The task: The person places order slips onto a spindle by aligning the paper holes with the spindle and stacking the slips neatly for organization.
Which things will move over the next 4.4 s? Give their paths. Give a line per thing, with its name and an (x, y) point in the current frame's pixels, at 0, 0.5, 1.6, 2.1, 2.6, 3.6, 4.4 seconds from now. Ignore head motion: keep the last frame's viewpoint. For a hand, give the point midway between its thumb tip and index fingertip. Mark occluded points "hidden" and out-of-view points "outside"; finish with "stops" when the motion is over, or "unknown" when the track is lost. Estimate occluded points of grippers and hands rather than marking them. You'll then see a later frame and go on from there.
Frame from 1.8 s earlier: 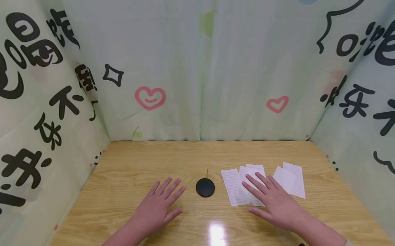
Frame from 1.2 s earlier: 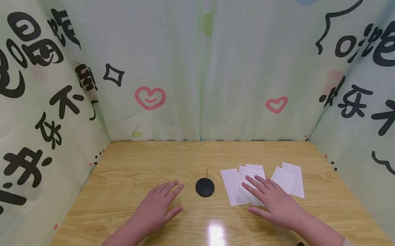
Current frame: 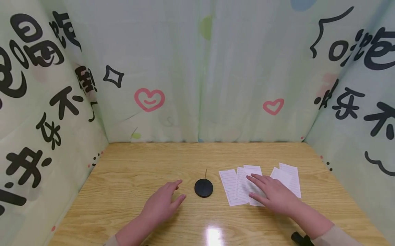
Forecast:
left hand: (189, 186) (190, 184) (200, 186) (203, 186) stops
right hand: (252, 183) (254, 179) (259, 175) stops

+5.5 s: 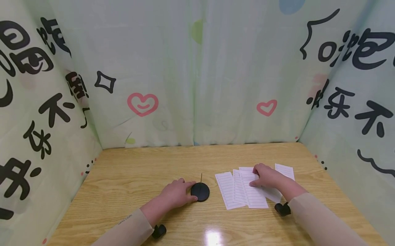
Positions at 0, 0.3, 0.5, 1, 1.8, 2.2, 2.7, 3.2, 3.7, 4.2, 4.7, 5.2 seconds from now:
white lined order slip: (254, 189) (253, 189) (254, 189) (255, 189) (253, 187) (246, 186) (232, 186) (219, 189) (216, 189) stops
left hand: (202, 190) (202, 190) (202, 190) (202, 190) (202, 189) (201, 190) (202, 190) (202, 190) (199, 185) (201, 171) (207, 169) (207, 170)
right hand: (256, 178) (255, 178) (254, 177) (257, 172) (256, 168) (249, 166) (237, 166) (224, 167) (222, 168) stops

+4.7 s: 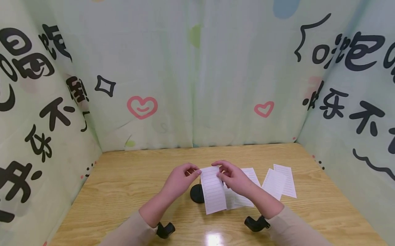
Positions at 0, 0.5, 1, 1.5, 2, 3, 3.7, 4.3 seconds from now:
white lined order slip: (214, 189) (212, 190) (213, 189) (213, 190) (213, 190) (212, 193) (211, 201) (210, 207)
left hand: (206, 170) (206, 171) (207, 171) (207, 171) (207, 172) (204, 173) (205, 180) (203, 186)
right hand: (219, 169) (218, 169) (218, 169) (219, 170) (219, 170) (217, 172) (217, 180) (215, 186)

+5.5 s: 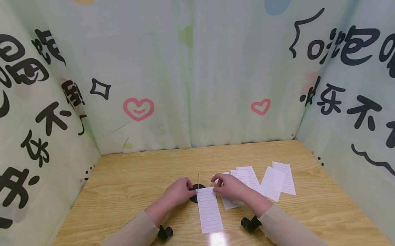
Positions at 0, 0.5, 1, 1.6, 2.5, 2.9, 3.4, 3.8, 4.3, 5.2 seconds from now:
white lined order slip: (210, 210) (203, 215) stops
white lined order slip: (241, 180) (241, 180) (241, 180) (240, 187) (240, 188) (239, 188) (240, 187) (239, 185) (229, 189) (218, 193)
right hand: (218, 185) (234, 176) (247, 173) (248, 175) (245, 172) (246, 170) (247, 167) (247, 165) (236, 167) (225, 169)

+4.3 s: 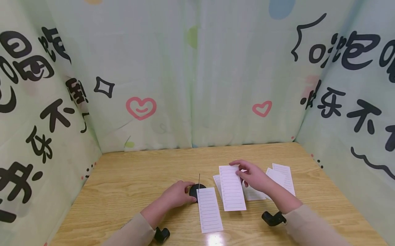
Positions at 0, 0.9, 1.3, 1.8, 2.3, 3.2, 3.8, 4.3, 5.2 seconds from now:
white lined order slip: (232, 188) (221, 190) (217, 191) (213, 192) (213, 193) (212, 192) (211, 193) (210, 193) (211, 198)
left hand: (201, 191) (200, 188) (200, 180) (203, 170) (206, 171) (206, 172) (206, 172) (205, 170) (203, 177)
right hand: (237, 168) (226, 169) (223, 170) (218, 170) (217, 171) (216, 170) (216, 170) (216, 171) (215, 176)

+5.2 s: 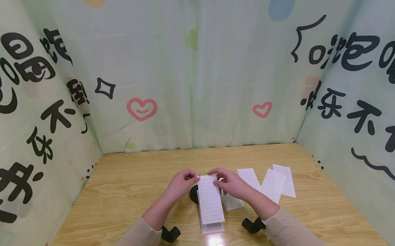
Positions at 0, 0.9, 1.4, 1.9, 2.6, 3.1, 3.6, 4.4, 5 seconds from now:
white lined order slip: (211, 199) (210, 210) stops
white lined order slip: (231, 201) (231, 201) (231, 201) (231, 201) (231, 201) (231, 201) (232, 191) stops
left hand: (204, 177) (204, 188) (203, 191) stops
right hand: (215, 177) (214, 188) (214, 190) (215, 189) (227, 182) (231, 178) (232, 179) stops

